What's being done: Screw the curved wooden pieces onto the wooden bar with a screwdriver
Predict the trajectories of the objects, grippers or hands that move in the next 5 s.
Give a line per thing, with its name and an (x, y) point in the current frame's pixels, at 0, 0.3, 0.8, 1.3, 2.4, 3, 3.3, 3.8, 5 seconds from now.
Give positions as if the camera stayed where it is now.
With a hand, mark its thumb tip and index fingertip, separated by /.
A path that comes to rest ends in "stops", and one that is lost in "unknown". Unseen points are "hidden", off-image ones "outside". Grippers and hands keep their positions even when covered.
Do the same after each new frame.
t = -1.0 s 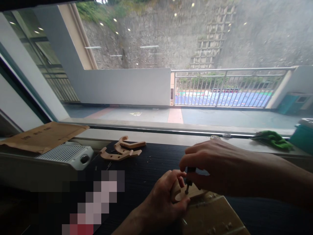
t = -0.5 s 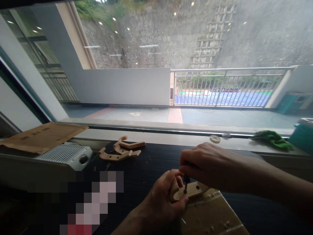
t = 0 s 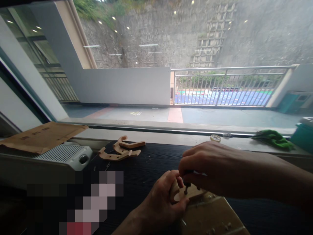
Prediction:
left hand: (184, 201)/(184, 185) (183, 201)/(183, 186) (184, 202)/(186, 180) (184, 206)/(185, 182) (184, 203)/(185, 181) stops
right hand: (189, 178)/(197, 186) (183, 170)/(192, 175) (196, 180)/(197, 185) (191, 181)/(192, 189) (185, 175)/(189, 183) (187, 177)/(194, 185) (187, 169)/(194, 177) (189, 177)/(195, 180) (195, 173)/(200, 179)

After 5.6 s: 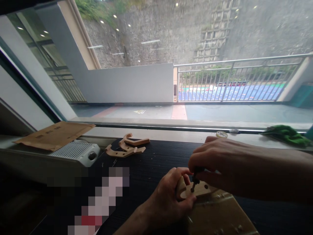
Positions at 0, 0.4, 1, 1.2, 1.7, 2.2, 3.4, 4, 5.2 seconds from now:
black-handled screwdriver: (195, 179) (194, 175) (192, 176) (194, 177) (193, 176) (192, 184) (192, 176) (192, 175) (193, 181)
left hand: (191, 198)/(192, 175) (191, 199)/(190, 175) (192, 199)/(191, 176) (192, 201)/(193, 177) (191, 199)/(190, 177) (190, 197)/(190, 183) (192, 203)/(192, 190) stops
right hand: (202, 178)/(207, 184) (195, 166)/(203, 171) (191, 165)/(201, 173) (194, 174)/(201, 179) (192, 164)/(200, 172) (183, 170)/(197, 176) (184, 173)/(201, 170) (184, 152)/(201, 164) (199, 179)/(195, 185)

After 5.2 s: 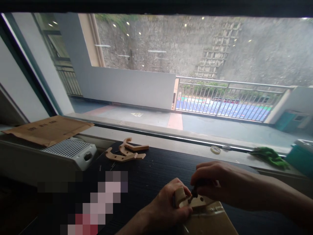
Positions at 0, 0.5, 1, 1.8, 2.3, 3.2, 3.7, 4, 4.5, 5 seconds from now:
black-handled screwdriver: (195, 191) (201, 187) (200, 181) (218, 160) (235, 180) (230, 176) (233, 179) (231, 177) stops
curved wooden hook: (199, 200) (199, 201) (200, 195) (210, 166) (223, 185) (221, 183) (220, 182) stops
tape-wrapped brown block: (209, 221) (211, 223) (208, 220) (184, 186) (194, 194) (191, 190) (189, 189) stops
left hand: (189, 213)/(189, 200) (189, 229)/(188, 198) (193, 212)/(190, 193) (202, 161)/(198, 146) (223, 183)/(213, 159) (217, 176)/(211, 161) (215, 176)/(210, 160) (216, 176)/(210, 159) stops
right hand: (201, 189)/(197, 195) (202, 187)/(202, 191) (200, 183)/(204, 185) (221, 165)/(212, 161) (244, 190)/(230, 182) (240, 185)/(230, 183) (239, 184)/(229, 176) (241, 185)/(229, 179) (245, 186)/(232, 180) (232, 178)/(227, 175)

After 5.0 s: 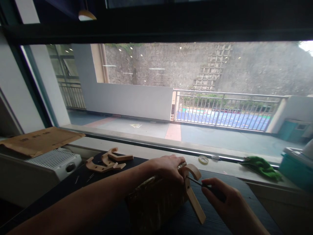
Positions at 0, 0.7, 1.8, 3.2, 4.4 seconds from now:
right hand: (203, 189)/(201, 187) (205, 189)/(202, 186) (209, 199)/(200, 192) (212, 201)/(204, 187) (207, 194)/(203, 189)

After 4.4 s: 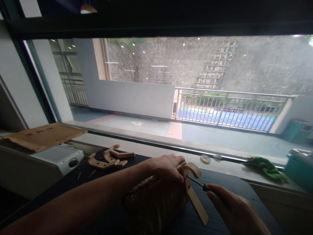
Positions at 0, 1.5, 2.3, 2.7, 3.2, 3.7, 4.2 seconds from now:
right hand: (210, 194)/(206, 189) (209, 193)/(204, 190) (208, 192)/(204, 193) (222, 195)/(202, 185) (209, 196)/(202, 190) (209, 194)/(203, 191) (214, 195)/(199, 191)

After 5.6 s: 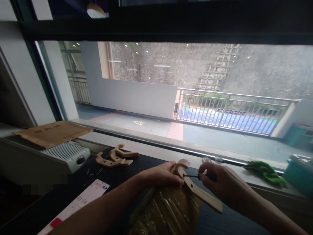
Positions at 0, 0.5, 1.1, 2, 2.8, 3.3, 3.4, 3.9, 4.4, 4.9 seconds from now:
black-handled screwdriver: (202, 176) (167, 180) (168, 181) (163, 182) (163, 183) (161, 183) (163, 178) (164, 182) (186, 177) (199, 186)
curved wooden hook: (194, 187) (173, 195) (173, 197) (171, 196) (172, 194) (171, 195) (171, 197) (171, 198) (173, 195) (175, 197)
tape-wrapped brown block: (167, 210) (173, 216) (176, 225) stops
left hand: (185, 184)/(186, 171) (160, 204)/(163, 191) (163, 199)/(162, 192) (163, 199)/(162, 192) (162, 199)/(162, 192) (161, 200)/(162, 193) (161, 201)/(162, 194) (161, 201)/(162, 194) (161, 204)/(162, 196) (160, 212)/(163, 193)
right hand: (201, 174)/(199, 176) (167, 184)/(169, 184) (171, 185)/(169, 182) (165, 181)/(169, 182) (164, 177)/(168, 180) (162, 176)/(169, 180) (163, 181)/(165, 181) (165, 183)/(167, 186) (185, 172)/(187, 183) (197, 189)/(197, 186)

